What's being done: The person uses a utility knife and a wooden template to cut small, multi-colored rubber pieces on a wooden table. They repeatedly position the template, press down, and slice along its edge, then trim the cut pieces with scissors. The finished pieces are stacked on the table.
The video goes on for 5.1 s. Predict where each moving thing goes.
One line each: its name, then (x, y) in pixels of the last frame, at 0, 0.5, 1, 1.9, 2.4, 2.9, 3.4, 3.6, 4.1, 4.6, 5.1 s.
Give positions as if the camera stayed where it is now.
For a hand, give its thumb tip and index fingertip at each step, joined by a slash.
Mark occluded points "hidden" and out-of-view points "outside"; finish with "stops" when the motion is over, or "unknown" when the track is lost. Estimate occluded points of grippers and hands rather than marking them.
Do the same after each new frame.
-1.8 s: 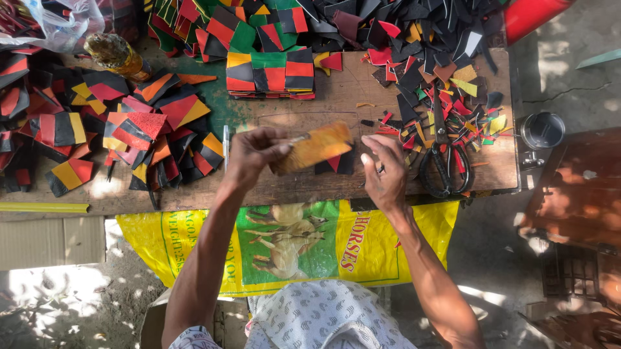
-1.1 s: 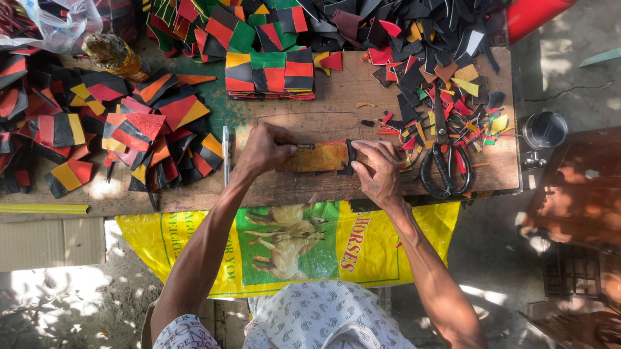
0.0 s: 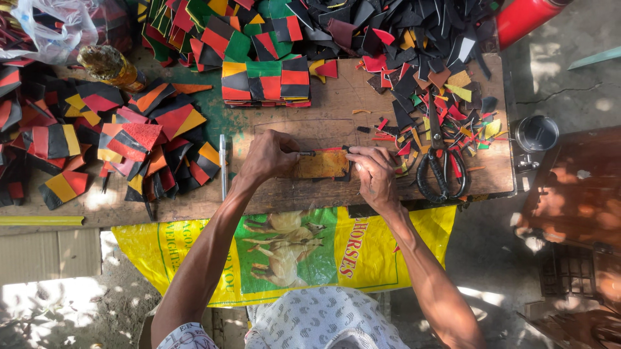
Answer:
red patch with black stripe: (131, 141) (131, 141) (131, 141) (131, 141) (131, 141) (133, 133) outside outside (108, 159) stops
left hand: (296, 156)/(296, 148) (295, 155)/(297, 149) (294, 156)/(295, 150) (293, 156)/(295, 149) (294, 157)/(294, 153) (148, 148)/(123, 135) outside outside (152, 179)/(146, 167) (278, 178)/(273, 153) (275, 182)/(265, 152)
right hand: (358, 164)/(350, 157) (348, 167)/(350, 158) (353, 164)/(346, 158) (347, 168)/(346, 158) (344, 168)/(342, 160) stops

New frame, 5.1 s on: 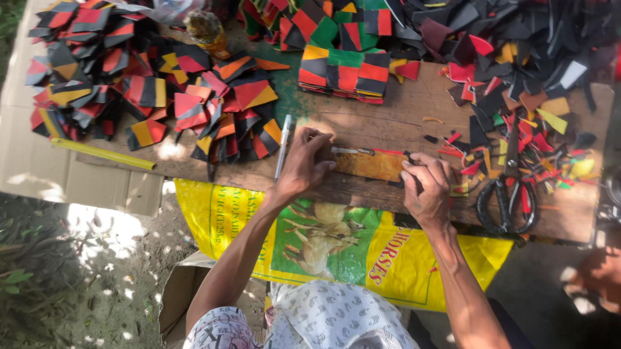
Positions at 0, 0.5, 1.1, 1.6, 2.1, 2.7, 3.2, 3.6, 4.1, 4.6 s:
left hand: (333, 167)/(331, 136) (337, 176)/(343, 142) (339, 176)/(338, 142) (340, 176)/(339, 141) (323, 154)/(328, 126) (336, 165)/(335, 141) (334, 164)/(334, 140) (334, 164)/(335, 138) (324, 150)/(332, 128) (340, 165)/(343, 132)
right hand: (405, 172)/(405, 165) (405, 172)/(406, 166) (414, 172)/(410, 163) (410, 173)/(409, 164) (410, 172)/(408, 163) (413, 170)/(408, 161) (405, 171)/(408, 162) (400, 174)/(408, 163) (404, 173)/(400, 154) (404, 168)/(402, 150)

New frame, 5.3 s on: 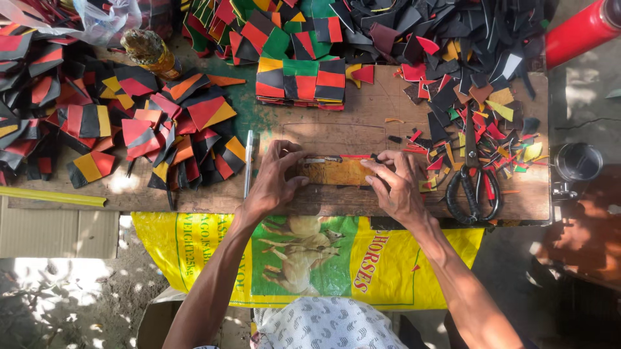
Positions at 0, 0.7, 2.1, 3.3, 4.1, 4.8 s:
yellow-brown rectangular template: (335, 171) (343, 172) (345, 166) stops
small thin knife blade: hidden hidden (389, 199) hidden (384, 192) (382, 155)
left hand: (306, 183)/(308, 151) (340, 185)/(350, 176) (328, 175)/(353, 155) (330, 178)/(349, 167) (335, 183)/(349, 166) (335, 181)/(350, 163)
right hand: (370, 179)/(365, 164) (380, 176)/(369, 162) (382, 176)/(380, 153) (381, 176)/(378, 154) (380, 160)/(373, 147) (373, 168)/(367, 153)

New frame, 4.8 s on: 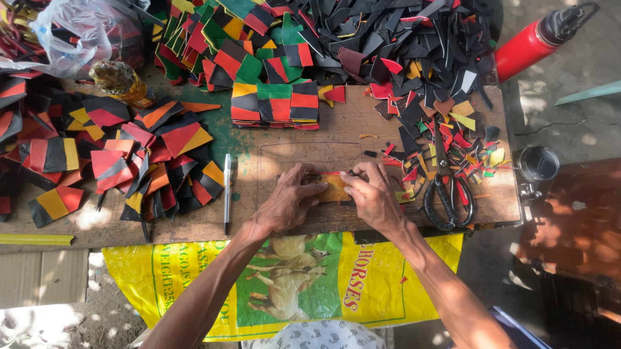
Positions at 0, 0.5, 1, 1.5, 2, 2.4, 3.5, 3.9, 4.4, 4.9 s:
yellow-brown rectangular template: (325, 187) (314, 189) (314, 189) (315, 196) (322, 192) (323, 189) (322, 193) (320, 191) (324, 189) (318, 190)
small thin knife blade: (357, 175) (380, 205) stops
left hand: (315, 204)/(327, 186) (274, 183)/(279, 169) (261, 212)/(258, 200) (265, 228)/(266, 211) (238, 229)/(230, 210) (240, 216)/(241, 205) (236, 21)/(223, 15) outside/(227, 1) (209, 28)/(201, 29) (113, 152)/(92, 137)
right hand: (350, 188)/(342, 175) (345, 202)/(332, 180) (332, 213)/(313, 185) (325, 222)/(310, 192) (335, 222)/(319, 190) (334, 219)/(322, 186) (329, 220)/(318, 185) (327, 218)/(318, 184) (334, 219)/(321, 184) (331, 221)/(313, 185)

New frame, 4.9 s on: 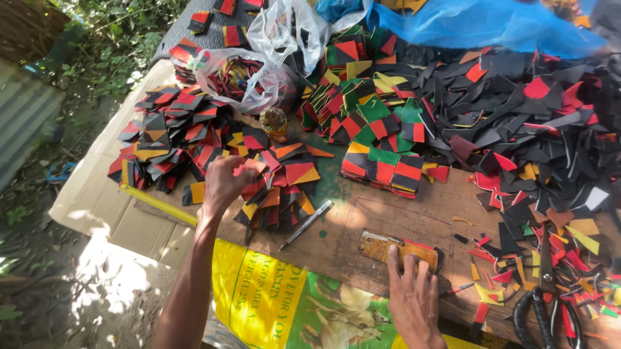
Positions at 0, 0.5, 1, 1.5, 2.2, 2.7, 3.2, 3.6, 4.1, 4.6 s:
left hand: (253, 171)/(244, 158) (247, 191)/(218, 166) (71, 181)/(73, 177) (272, 229)/(269, 217) (365, 243)/(357, 216) (357, 247)/(354, 220) (359, 246)/(358, 222) (399, 262)/(419, 253) (398, 263)/(422, 254) (400, 265)/(423, 256)
right hand: (403, 285)/(395, 245) (405, 287)/(397, 247) (404, 288)/(399, 250) (402, 285)/(400, 246) (413, 285)/(404, 249) (426, 272)/(425, 258) (427, 271)/(424, 253) (436, 271)/(433, 252) (442, 274)/(447, 252) (435, 270)/(434, 251)

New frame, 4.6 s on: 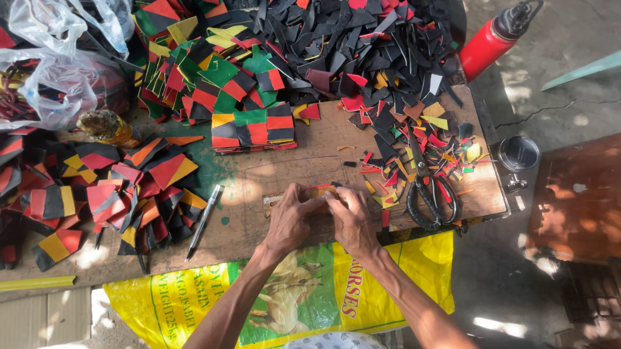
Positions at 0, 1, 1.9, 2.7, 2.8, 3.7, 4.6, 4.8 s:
yellow-brown rectangular template: (301, 203) (307, 208) (304, 205) (302, 207) (299, 208) (294, 201) (313, 190) (347, 170)
green, black and red patch: hidden hidden hidden (240, 117) (249, 184) (240, 219) (241, 219) (255, 215)
left hand: (307, 218)/(323, 201) (241, 129)/(243, 125) (241, 65)/(229, 57) (232, 122)/(225, 119) (239, 180)/(238, 174) (229, 224)/(226, 211) (232, 226)/(223, 212) (245, 219)/(238, 207)
right hand: (336, 209)/(328, 192) (323, 228)/(307, 198) (320, 226)/(303, 195) (322, 225)/(300, 199) (318, 217)/(300, 200) (310, 212)/(296, 193) (323, 198)/(321, 184) (346, 185)/(345, 178)

